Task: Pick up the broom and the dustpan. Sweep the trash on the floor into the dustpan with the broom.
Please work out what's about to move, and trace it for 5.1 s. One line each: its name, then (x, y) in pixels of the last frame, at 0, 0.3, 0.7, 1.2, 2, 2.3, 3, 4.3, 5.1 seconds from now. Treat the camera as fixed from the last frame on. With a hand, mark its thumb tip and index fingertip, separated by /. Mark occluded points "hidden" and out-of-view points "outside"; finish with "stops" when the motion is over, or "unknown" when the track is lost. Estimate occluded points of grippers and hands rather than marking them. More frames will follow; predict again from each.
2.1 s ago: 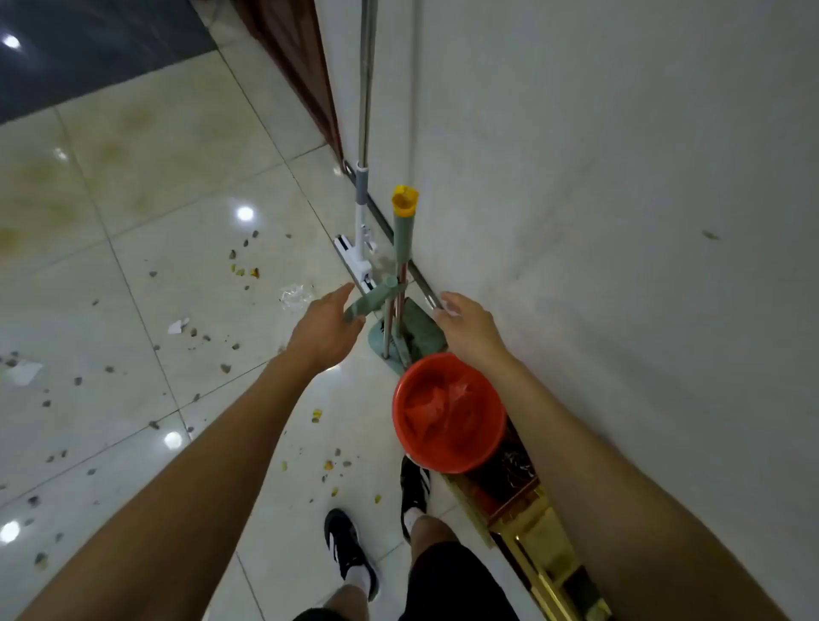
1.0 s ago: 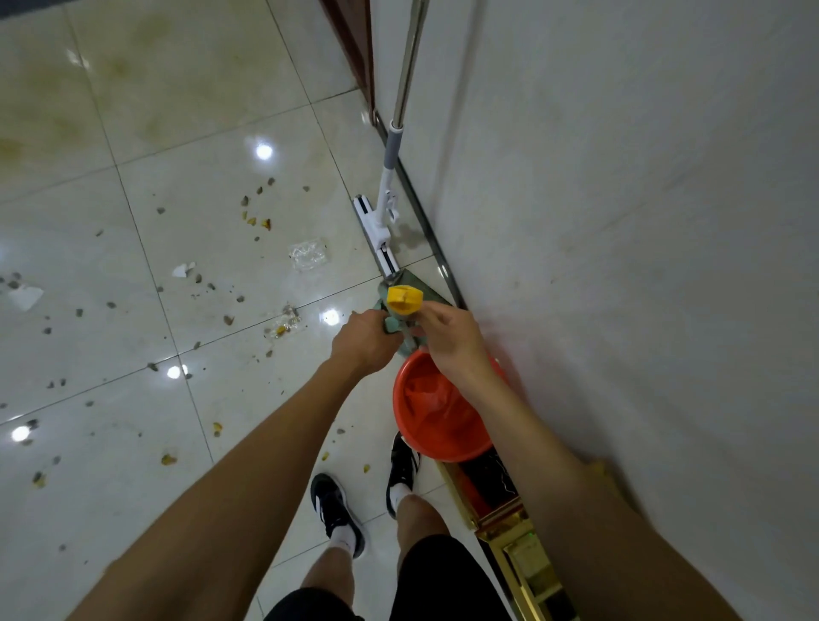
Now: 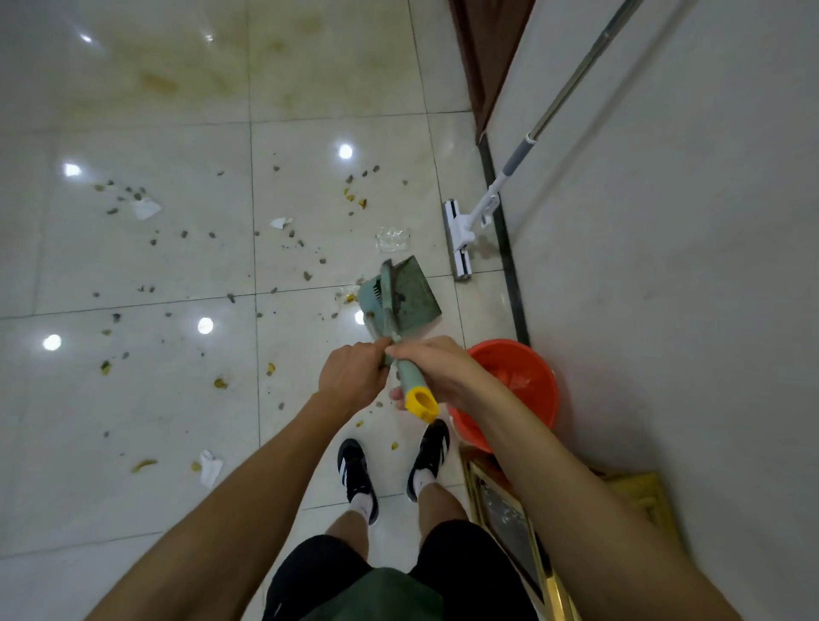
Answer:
green broom with yellow-tipped handle: (395, 339) (336, 356) (311, 351) (312, 361) (295, 368) (304, 405) (318, 521) outside (273, 540)
green long-handled dustpan: (402, 298) (334, 295) (295, 275) (293, 287) (215, 348) (247, 450) (190, 592) outside outside
scattered peel and shell bits: (262, 288) (262, 288) (262, 288) (262, 288) (262, 288) (262, 288) (262, 288) (262, 288) (135, 444)
left hand: (383, 363)/(383, 349) (335, 381)/(338, 353) (314, 387)/(315, 357) (315, 404)/(315, 375) (245, 424)/(239, 395) (236, 514)/(233, 495) outside outside outside
right hand: (384, 359)/(390, 367) (343, 401)/(340, 393) (319, 407)/(322, 387) (328, 421)/(320, 418) (346, 439)/(330, 406) (363, 476)/(342, 446) (354, 582)/(346, 569) outside (275, 586)/(268, 581)

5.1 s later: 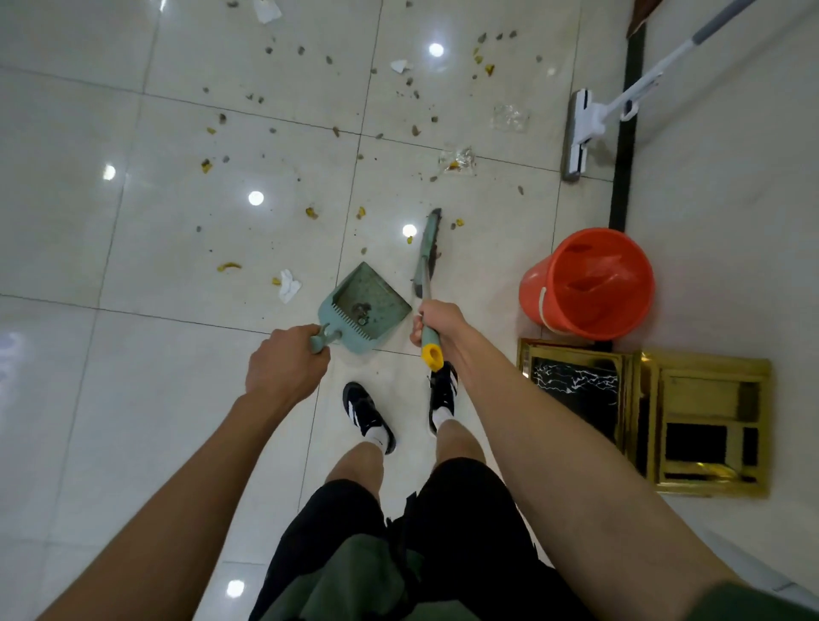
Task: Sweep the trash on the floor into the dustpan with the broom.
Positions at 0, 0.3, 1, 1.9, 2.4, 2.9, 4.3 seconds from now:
green broom with yellow-tipped handle: (427, 288) (439, 278) (317, 336) (221, 379) (266, 288) (295, 233) (227, 270)
green long-handled dustpan: (363, 310) (369, 301) (272, 402) (141, 467) (171, 396) (190, 307) (38, 350)
crumpled white tissue: (288, 286) (288, 286) (288, 286) (288, 286) (288, 286) (288, 286) (301, 252)
scattered peel and shell bits: (352, 134) (374, 135) (360, 142) (360, 142) (285, 135) (309, 100) (229, 128)
left hand: (320, 342)/(322, 349) (331, 342)/(335, 348) (248, 467)/(262, 474) (157, 516)/(164, 509) (177, 440)/(179, 426) (176, 380)/(180, 375) (31, 404)/(48, 388)
right hand: (423, 326)/(419, 319) (441, 320)/(436, 313) (366, 368)/(364, 367) (276, 371)/(276, 372) (332, 279)/(322, 278) (366, 229)/(361, 231) (285, 282)/(290, 278)

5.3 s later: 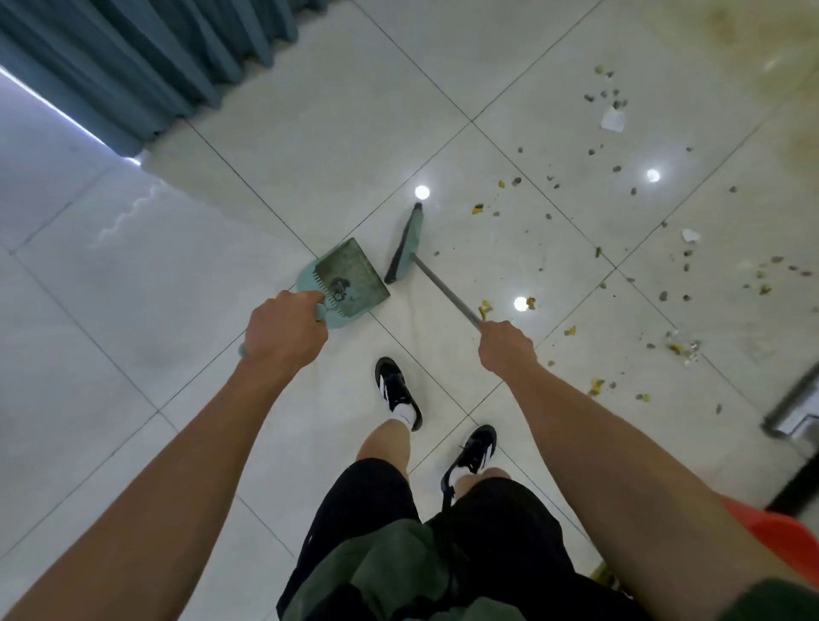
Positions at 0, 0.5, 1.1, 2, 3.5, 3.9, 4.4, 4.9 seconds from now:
green broom with yellow-tipped handle: (450, 294) (568, 329) (533, 215) (573, 228) (591, 91) (624, 149) (660, 54) outside
green long-handled dustpan: (343, 284) (453, 284) (446, 177) (499, 120) outside outside outside outside
scattered peel and shell bits: (614, 262) (701, 290) (689, 220) (717, 175) (729, 36) (776, 82) (639, 270) (639, 270)
left hand: (310, 313)/(319, 309) (414, 303)/(418, 300) (402, 192)/(405, 191) (458, 131)/(465, 132) outside outside outside outside
right hand: (497, 343)/(492, 335) (601, 388)/(596, 382) (556, 280)/(552, 272) (577, 284)/(575, 284) (582, 137)/(581, 142) (605, 186)/(603, 189) (637, 98)/(636, 107) outside

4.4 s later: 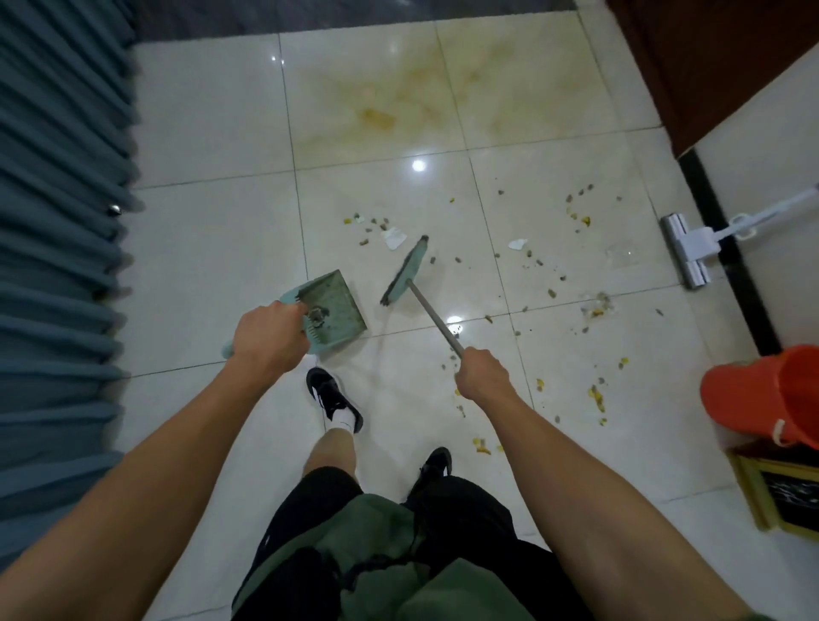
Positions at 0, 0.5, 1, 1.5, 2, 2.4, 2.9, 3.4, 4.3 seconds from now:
green broom with yellow-tipped handle: (438, 320) (327, 235) (323, 186) (397, 189) (450, 241) (439, 231) (445, 156) (491, 172) (508, 139)
green long-handled dustpan: (325, 314) (227, 226) (238, 172) (316, 146) (367, 146) (368, 143) (388, 109) (438, 95) (475, 49)
squarish white paper scrap: (394, 238) (394, 238) (394, 238) (399, 238) (438, 274) (473, 306) stops
scattered peel and shell bits: (525, 301) (525, 301) (456, 204) (515, 194) (520, 219) (506, 221) (536, 195) (566, 192) (543, 161)
left hand: (287, 327)/(295, 321) (194, 242)/(209, 236) (209, 185)/(219, 183) (281, 140)/(288, 146) (333, 138)/(340, 145) (338, 132)/(345, 138) (356, 97)/(361, 103) (417, 78)/(417, 84) (450, 29)/(453, 37)
right hand: (463, 367)/(464, 360) (366, 273)/(368, 269) (357, 220)/(358, 220) (421, 226)/(419, 228) (454, 281)/(458, 282) (434, 277)/(439, 279) (451, 203)/(452, 203) (495, 212)/(494, 214) (493, 175)/(496, 180)

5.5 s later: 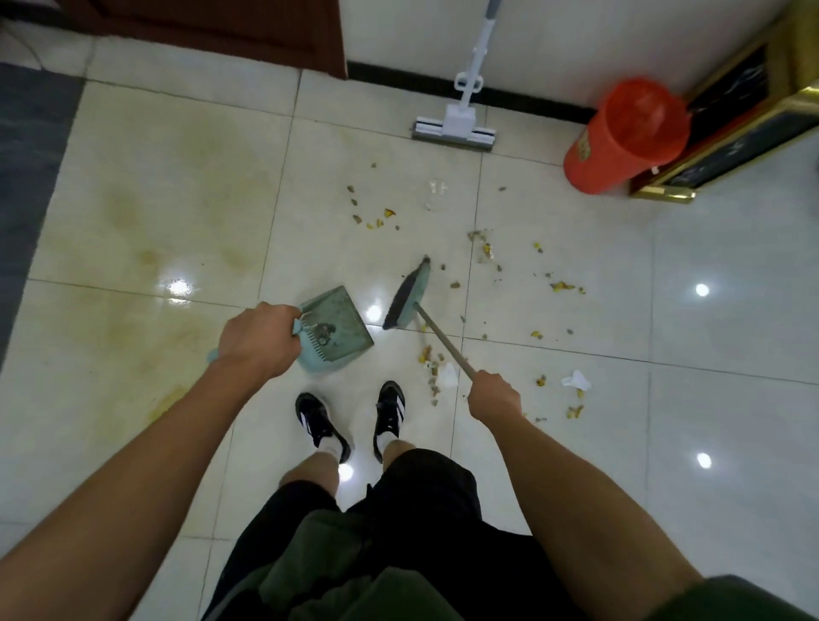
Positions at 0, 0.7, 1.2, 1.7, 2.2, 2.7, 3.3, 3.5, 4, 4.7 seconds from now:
green broom with yellow-tipped handle: (445, 341) (384, 271) (348, 158) (404, 193) (441, 257) (460, 195) (517, 144) (518, 170) (493, 244) (563, 189)
green long-handled dustpan: (330, 329) (271, 256) (271, 161) (305, 136) (335, 148) (363, 119) (451, 81) (463, 85) (474, 110) (520, 110)
clear plastic wrapper: (438, 193) (438, 193) (438, 193) (438, 193) (486, 229) (502, 287) stops
scattered peel and shell bits: (480, 314) (446, 292) (465, 214) (490, 222) (486, 260) (491, 250) (550, 222) (551, 227) (527, 246) (561, 251)
left hand: (284, 335)/(291, 337) (222, 262)/(223, 266) (209, 169)/(212, 172) (270, 133)/(269, 138) (299, 135)/(306, 141) (326, 103)/(326, 110) (405, 64)/(407, 70) (425, 66)/(425, 72) (445, 82)/(443, 88) (494, 79)/(492, 84)
right hand: (483, 395)/(480, 387) (416, 327)/(418, 322) (374, 201)/(376, 201) (427, 239)/(428, 239) (442, 299)/(448, 301) (455, 250)/(454, 250) (512, 187)/(512, 189) (507, 216)/(506, 220) (469, 284)/(467, 287) (536, 224)/(534, 228)

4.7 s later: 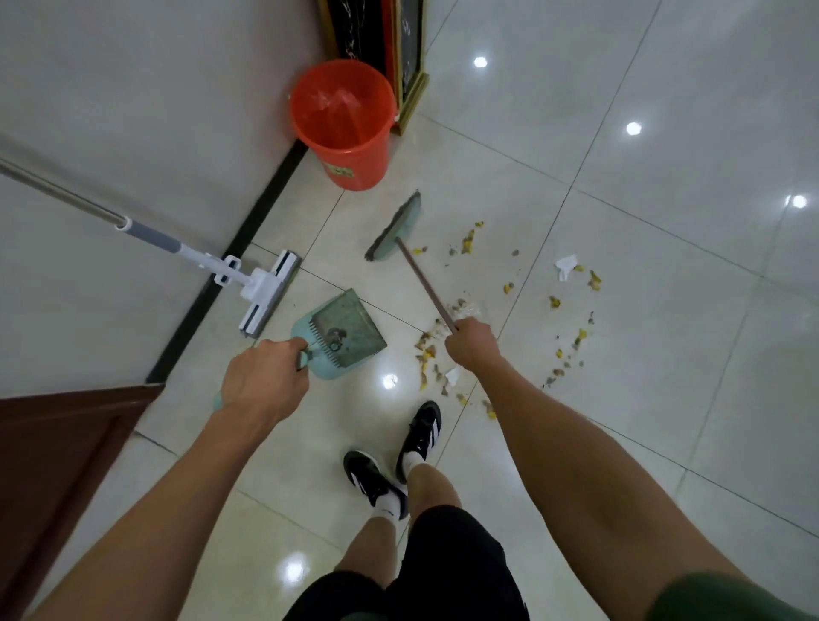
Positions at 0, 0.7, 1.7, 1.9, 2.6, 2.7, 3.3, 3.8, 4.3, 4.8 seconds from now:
green broom with yellow-tipped handle: (427, 288) (484, 336) (459, 227) (473, 197) (512, 250) (508, 248) (546, 163) (613, 163) (607, 242) (645, 223)
green long-handled dustpan: (339, 335) (388, 281) (365, 158) (395, 139) (459, 126) (459, 117) (498, 52) (586, 25) (664, 77) (715, 70)
scattered peel and shell bits: (502, 327) (515, 329) (487, 275) (509, 266) (524, 251) (516, 245) (534, 221) (572, 225) (583, 251) (606, 230)
left hand: (296, 360)/(299, 361) (348, 292)/(353, 286) (315, 166)/(321, 169) (345, 139)/(354, 142) (440, 101)/(447, 106) (440, 96)/(448, 99) (467, 28)/(467, 28) outside/(562, 10) (660, 35)/(653, 48) (716, 30)/(712, 44)
right hand: (460, 339)/(457, 334) (504, 399)/(505, 396) (459, 287)/(457, 288) (471, 254)/(469, 253) (504, 305)/(501, 302) (500, 300)/(500, 299) (528, 219)/(525, 221) (596, 214)/(589, 215) (573, 275)/(570, 276) (597, 241)/(592, 247)

